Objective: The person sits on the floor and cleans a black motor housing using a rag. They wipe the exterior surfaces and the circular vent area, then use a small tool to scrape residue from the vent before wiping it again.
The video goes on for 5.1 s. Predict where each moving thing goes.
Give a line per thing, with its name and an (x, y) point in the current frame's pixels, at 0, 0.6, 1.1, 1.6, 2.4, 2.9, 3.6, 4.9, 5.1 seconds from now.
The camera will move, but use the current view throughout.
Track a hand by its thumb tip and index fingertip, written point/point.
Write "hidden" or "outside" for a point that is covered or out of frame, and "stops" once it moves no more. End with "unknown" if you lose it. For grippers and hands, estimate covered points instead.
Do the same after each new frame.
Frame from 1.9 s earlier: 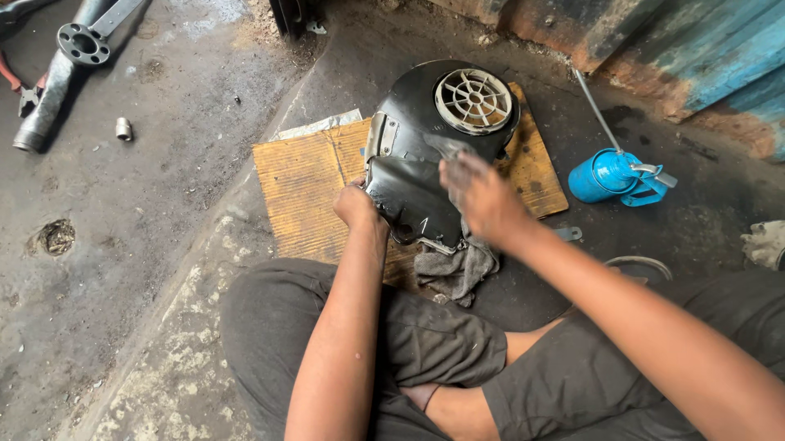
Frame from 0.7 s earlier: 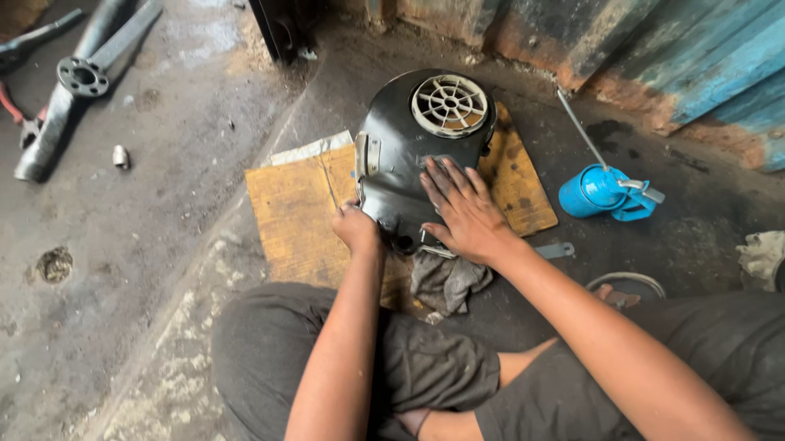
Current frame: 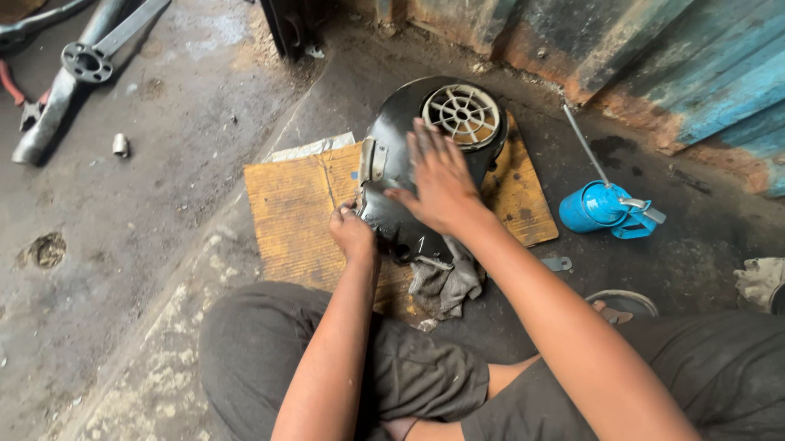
black motor housing with round vent: (429, 165) (420, 163) (424, 162) (423, 184) (538, 288) (538, 288) (538, 288) (410, 179) (408, 178)
gray rag: (444, 284) (444, 284) (444, 284) (458, 268) (601, 298) (559, 310) (530, 285) (460, 206) (456, 204)
left hand: (343, 208)/(352, 204) (336, 209)/(349, 204) (341, 213)/(348, 203) (357, 252)/(318, 230) (643, 273)/(622, 226) (484, 263)/(451, 201) (523, 277)/(516, 192) (336, 136)/(344, 162) (312, 134)/(343, 156)
right hand: (385, 191)/(415, 129) (345, 186)/(372, 126) (416, 239)/(438, 181) (479, 226)/(498, 209) (681, 289)/(607, 265) (662, 293)/(652, 302) (552, 354)/(518, 286) (434, 222)/(447, 228) (419, 226)/(435, 237)

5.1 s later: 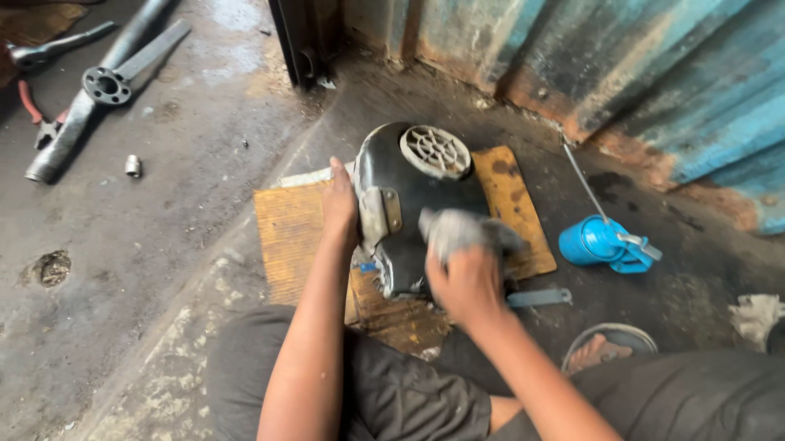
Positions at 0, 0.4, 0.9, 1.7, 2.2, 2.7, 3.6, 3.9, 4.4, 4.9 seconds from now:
black motor housing with round vent: (420, 206) (408, 208) (411, 235) (411, 242) (407, 242) (408, 241) (382, 238) (381, 238) (383, 236) (413, 245)
gray rag: (464, 233) (681, 358) (457, 215) (477, 208) (465, 244) (486, 159) (514, 263) (518, 271) stops
left hand: (332, 159)/(358, 180) (319, 151)/(345, 178) (357, 159)/(368, 184) (358, 163)/(358, 189) (357, 170)/(363, 188) (354, 171)/(358, 193) (319, 194)/(333, 198) (322, 196)/(334, 200) (312, 176)/(330, 187) (343, 177)/(353, 206)
right hand: (429, 252)/(444, 263) (542, 331)/(543, 323) (412, 235)/(425, 238) (431, 212)/(442, 245) (417, 259)/(414, 244) (459, 154)/(461, 182) (539, 300)/(530, 269) (541, 321)/(538, 300) (548, 333)/(550, 322) (448, 216)/(435, 193)

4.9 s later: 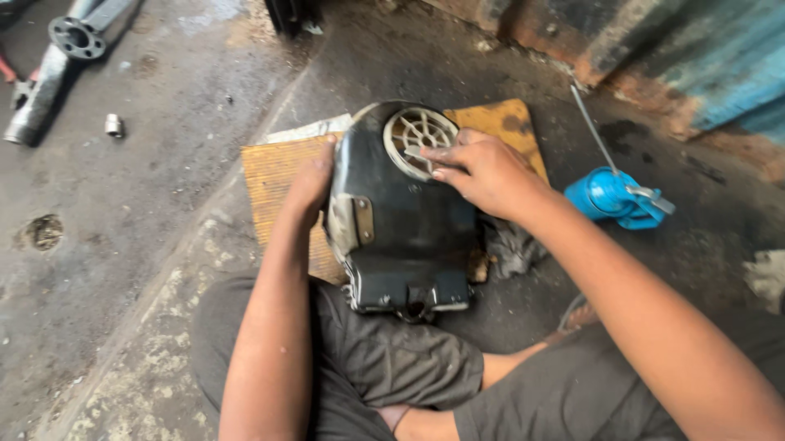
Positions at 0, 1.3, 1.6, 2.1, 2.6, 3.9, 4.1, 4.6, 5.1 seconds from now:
black motor housing with round vent: (405, 211) (415, 213) (417, 213) (417, 213) (419, 213) (422, 210) stops
small thin scraper blade: (415, 152) (406, 144) (434, 138) (432, 141) (417, 132) (452, 150) (435, 139) (438, 146) hidden
left hand: (328, 138)/(343, 170) (356, 135)/(359, 178) (361, 136)/(359, 180) (362, 136)/(355, 181) (367, 133)/(360, 173) (372, 140)/(363, 180) (373, 138)/(368, 178) stops
right hand: (440, 178)/(426, 153) (433, 154)/(420, 147) (448, 148)/(444, 137) (447, 148)/(440, 145) (444, 147)/(433, 139) (464, 148)/(461, 146) (461, 150)/(460, 151) (464, 155)/(460, 151) (470, 144)/(464, 145)

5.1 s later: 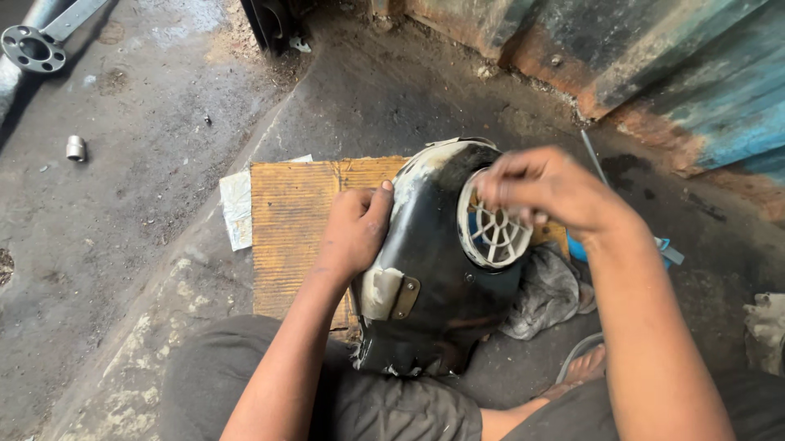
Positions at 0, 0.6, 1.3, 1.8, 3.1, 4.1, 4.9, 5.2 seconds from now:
black motor housing with round vent: (439, 257) (440, 252) (342, 227) (383, 203) (398, 234) (409, 229) (410, 209) (402, 206)
gray rag: (543, 292) (543, 292) (543, 292) (543, 292) (570, 310) (413, 306) (422, 272) (441, 267)
small thin scraper blade: hidden hidden (667, 35) (512, 204) hidden hidden hidden hidden
left hand: (388, 182)/(379, 219) (389, 175)/(376, 214) (291, 159)/(277, 218) (284, 164)/(306, 183) (286, 266)/(289, 264) (297, 191)/(313, 209) (288, 197)/(309, 210) (288, 200)/(308, 214)
right hand: (492, 194)/(484, 192) (512, 154)/(505, 144) (668, 84)/(679, 65) (532, 202)/(542, 177) (557, 247)/(568, 224) (372, 334)/(380, 308) (363, 321)/(364, 302) (417, 323)/(421, 304)

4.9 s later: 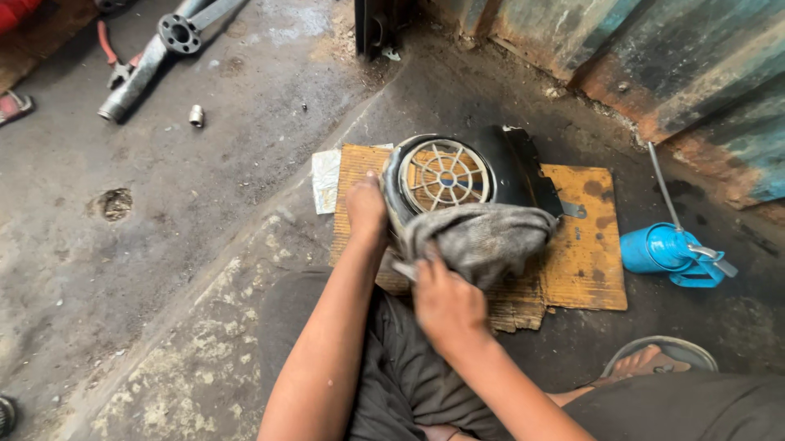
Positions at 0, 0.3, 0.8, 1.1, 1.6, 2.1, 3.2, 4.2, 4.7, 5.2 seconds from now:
black motor housing with round vent: (469, 196) (460, 195) (454, 198) (466, 197) (464, 201) (468, 205) (477, 188) (458, 184) (453, 180) (449, 178)
gray rag: (478, 241) (493, 244) (489, 247) (501, 242) (526, 266) (526, 170) (454, 121) (502, 329) (503, 339) (531, 317)
left hand: (368, 171)/(381, 186) (366, 175)/(378, 191) (361, 185)/(375, 198) (371, 185)/(385, 201) (367, 194)/(383, 202) (385, 176)/(393, 198) (385, 167)/(402, 201) (369, 157)/(378, 174) (364, 156)/(377, 171) (362, 157)/(375, 169)
right hand: (422, 277)/(423, 262) (465, 290)/(470, 276) (493, 279)/(499, 259) (465, 288)/(470, 261) (556, 271)/(548, 262) (542, 176)/(538, 169) (428, 178)/(415, 158) (516, 312)/(535, 317) (495, 303)/(497, 294) (544, 267)/(557, 229)

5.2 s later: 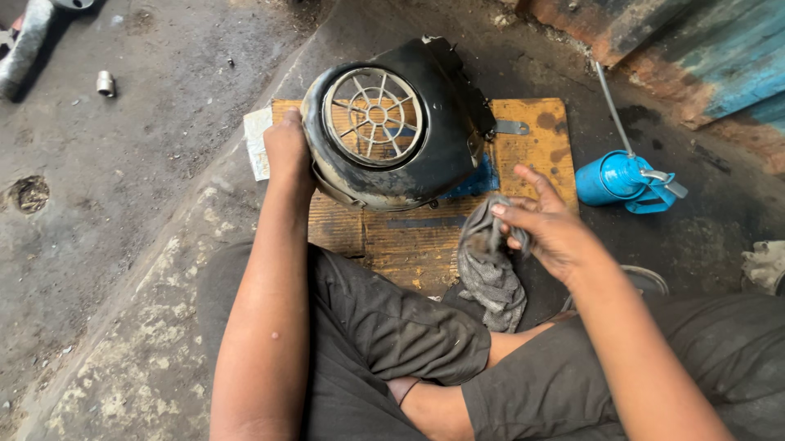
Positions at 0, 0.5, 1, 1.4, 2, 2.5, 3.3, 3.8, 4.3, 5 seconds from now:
black motor housing with round vent: (395, 123) (398, 126) (401, 126) (409, 125) (407, 128) (410, 129) (412, 129) (418, 133) (423, 138) (434, 158)
gray rag: (491, 263) (491, 265) (488, 258) (481, 266) (490, 272) (497, 275) (500, 280) (502, 283) (461, 275) (505, 303)
left hand: (292, 108)/(310, 122) (297, 109)/(316, 123) (299, 110)/(319, 122) (307, 105)/(324, 139) (311, 107)/(332, 142) (311, 111)/(337, 152) (313, 112)/(337, 154) (317, 117)/(344, 164) (331, 150)/(365, 187) (342, 178)/(386, 193)
right hand: (497, 211)/(511, 168) (500, 210)/(491, 192) (503, 200)/(494, 183) (446, 184)/(445, 177) (420, 194)/(417, 181) (415, 200)/(417, 189) (426, 202)/(427, 190) (422, 214)/(422, 203) (460, 215)/(466, 200) (491, 216)/(490, 210)

